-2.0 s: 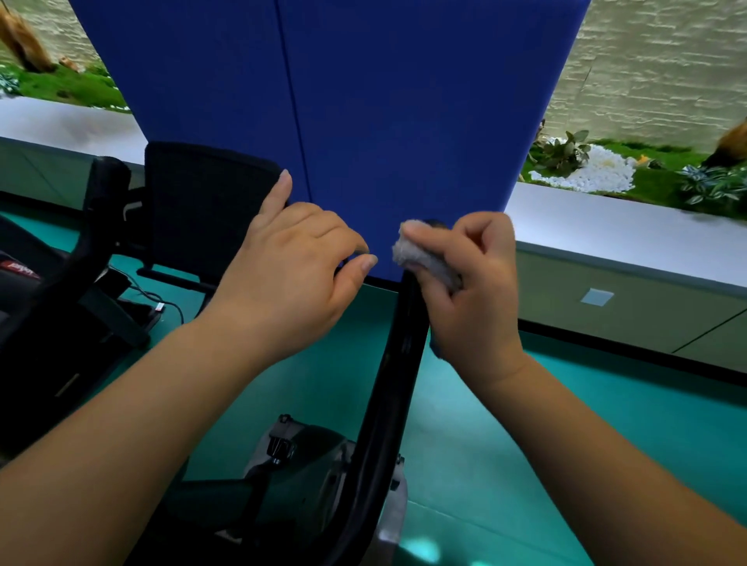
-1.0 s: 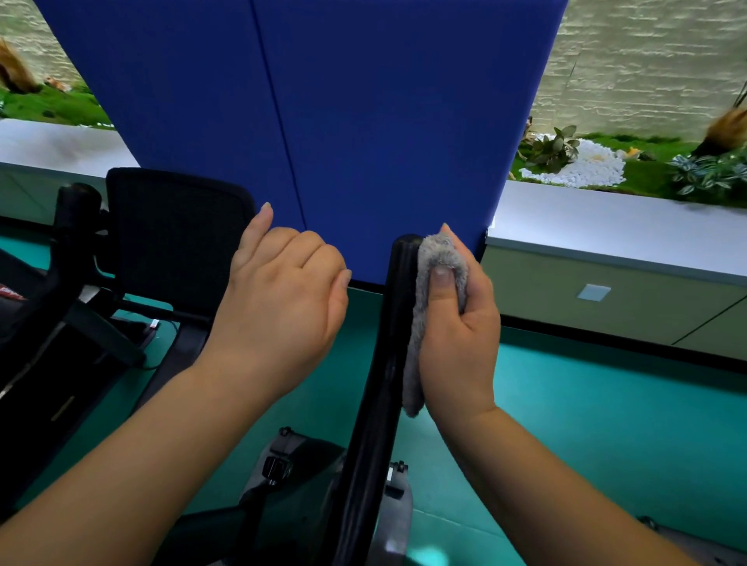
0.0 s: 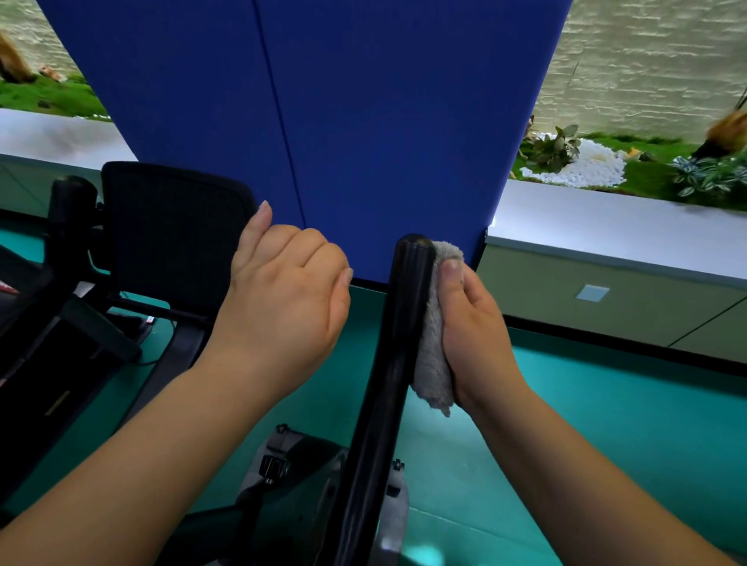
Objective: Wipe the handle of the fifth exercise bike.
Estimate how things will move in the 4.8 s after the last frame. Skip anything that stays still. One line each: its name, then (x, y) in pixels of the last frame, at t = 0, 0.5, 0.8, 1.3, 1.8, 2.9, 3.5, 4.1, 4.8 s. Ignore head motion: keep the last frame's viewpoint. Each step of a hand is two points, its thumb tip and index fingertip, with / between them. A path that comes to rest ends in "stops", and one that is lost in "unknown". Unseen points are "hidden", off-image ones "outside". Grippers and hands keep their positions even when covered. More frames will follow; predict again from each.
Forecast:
gray cleaning cloth: (434, 327) (454, 285) (450, 280) (446, 306) (417, 370) (434, 322) (429, 355) (396, 307) (377, 302)
left hand: (339, 264)/(331, 278) (341, 265)/(331, 279) (340, 266)/(333, 278) (339, 266)/(333, 278) (345, 277)/(334, 278) (346, 302)/(345, 264) (344, 300)/(343, 268) (297, 288)/(303, 245) (288, 289)/(300, 229)
right hand: (438, 257)/(409, 262) (407, 240)/(395, 218) (413, 211)/(400, 231) (417, 272)/(421, 241) (388, 363)/(391, 329) (460, 263)/(444, 247) (437, 288)/(413, 294) (376, 310)/(373, 281) (366, 308)/(377, 297)

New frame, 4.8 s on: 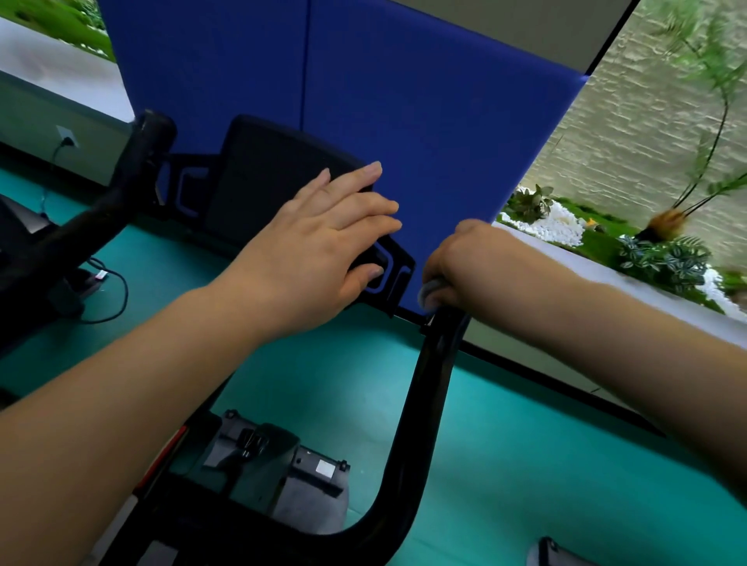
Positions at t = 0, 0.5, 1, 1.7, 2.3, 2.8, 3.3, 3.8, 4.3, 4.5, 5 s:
gray cleaning cloth: (432, 293) (411, 354) (406, 358) (377, 466) (463, 461) (436, 458) (434, 452) (439, 512) (391, 561) (466, 523) (622, 463)
left hand: (382, 263)/(396, 216) (376, 270)/(394, 214) (362, 288)/(404, 223) (363, 309)/(404, 232) (375, 324)/(407, 237) (378, 331)/(408, 239) (378, 334)/(408, 239) (379, 342)/(404, 248) (370, 367)/(385, 282) (397, 389)/(410, 294) (563, 454)/(576, 395)
right hand: (423, 295)/(430, 288) (394, 354)/(401, 355) (401, 354)/(403, 354) (360, 473)/(359, 454) (456, 392)/(455, 374) (453, 382)/(421, 395) (457, 379)/(415, 393) (426, 482)/(441, 430) (378, 548)/(386, 503) (445, 504)/(463, 466) (607, 452)/(604, 423)

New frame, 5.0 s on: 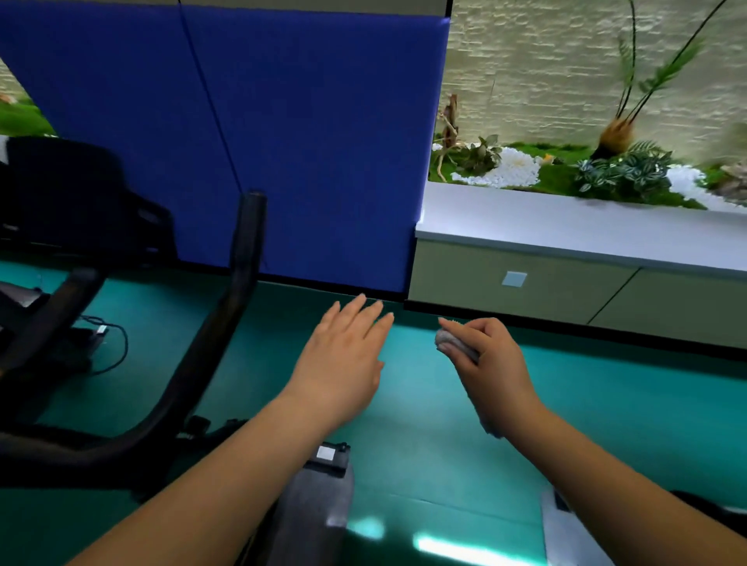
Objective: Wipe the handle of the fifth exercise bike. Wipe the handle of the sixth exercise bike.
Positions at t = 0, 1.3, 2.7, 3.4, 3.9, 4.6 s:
gray cleaning cloth: (458, 350) (404, 195) (161, 171) (13, 242) outside outside
left hand: (386, 352)/(393, 299) (355, 240)/(344, 229) (150, 221)/(126, 221) (41, 290)/(8, 304) outside outside
right hand: (442, 344)/(440, 320) (396, 193)/(391, 188) (153, 172)/(145, 175) (6, 245)/outside outside outside

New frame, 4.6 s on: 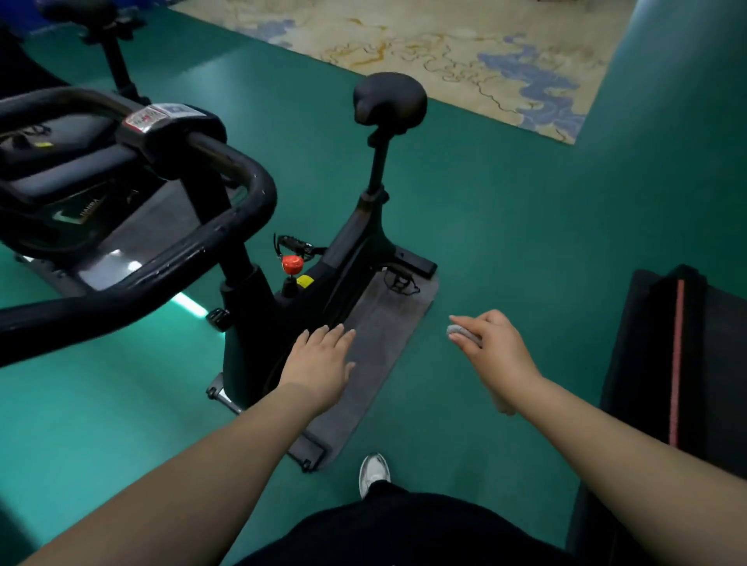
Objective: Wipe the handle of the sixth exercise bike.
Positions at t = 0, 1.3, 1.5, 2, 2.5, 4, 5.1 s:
gray cleaning cloth: (466, 340) (307, 294) (244, 267) (17, 235) (38, 300) (86, 309) (123, 293)
left hand: (354, 356)/(351, 322) (237, 386)/(164, 374) (141, 369)/(26, 349) outside outside outside outside
right hand: (453, 332)/(452, 318) (263, 299)/(225, 287) (173, 264)/(110, 241) outside outside outside (117, 310)/(91, 301)

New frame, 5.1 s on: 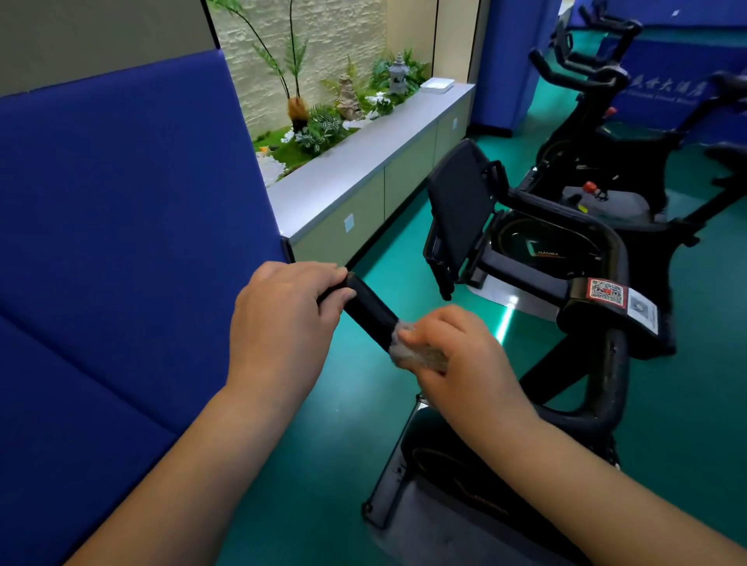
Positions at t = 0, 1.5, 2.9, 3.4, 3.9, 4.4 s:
gray cleaning cloth: (418, 355) (468, 384) (403, 358) (314, 403) (322, 369) (331, 345)
left hand: (346, 287)/(346, 270) (353, 314)/(359, 285) (325, 303)/(337, 278) (318, 362)/(317, 338) (344, 364)/(329, 330) (323, 313)/(312, 304)
right hand: (406, 356)/(406, 340) (419, 322)/(419, 329) (369, 339)/(378, 314) (324, 387)/(325, 366) (343, 391)/(336, 366) (401, 303)/(378, 281)

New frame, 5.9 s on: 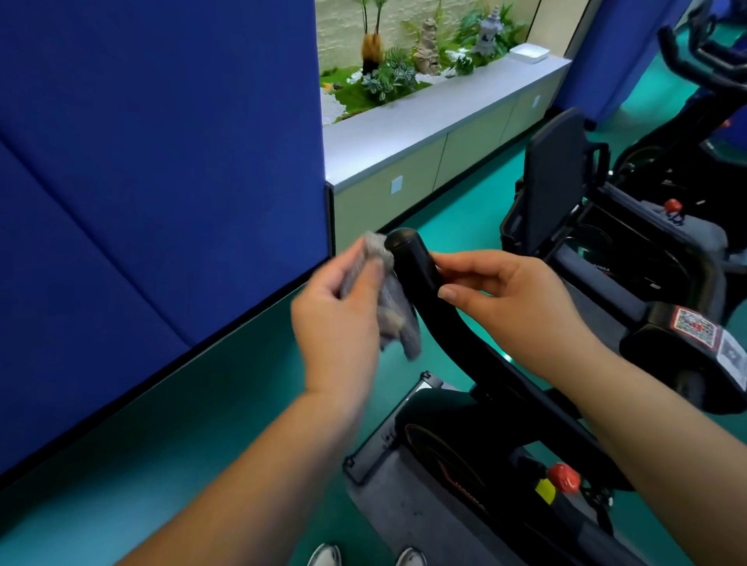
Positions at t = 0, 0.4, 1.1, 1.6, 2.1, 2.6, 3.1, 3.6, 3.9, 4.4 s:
gray cleaning cloth: (388, 298) (408, 333) (420, 340) (434, 357) (479, 387) (478, 369) (470, 332) (482, 342) (496, 382) (465, 380)
left hand: (379, 261)/(377, 239) (400, 298)/(398, 277) (411, 305)/(404, 285) (429, 329)/(419, 303) (470, 365)/(458, 339) (472, 352)/(463, 325) (467, 327)/(457, 301) (482, 332)/(467, 312) (486, 363)/(482, 332) (450, 359)/(449, 340)
right hand: (436, 292)/(428, 259) (439, 294)/(429, 259) (501, 280)/(504, 207) (498, 282)/(493, 219) (500, 290)/(484, 228) (501, 286)/(484, 225) (504, 283)/(486, 221) stops

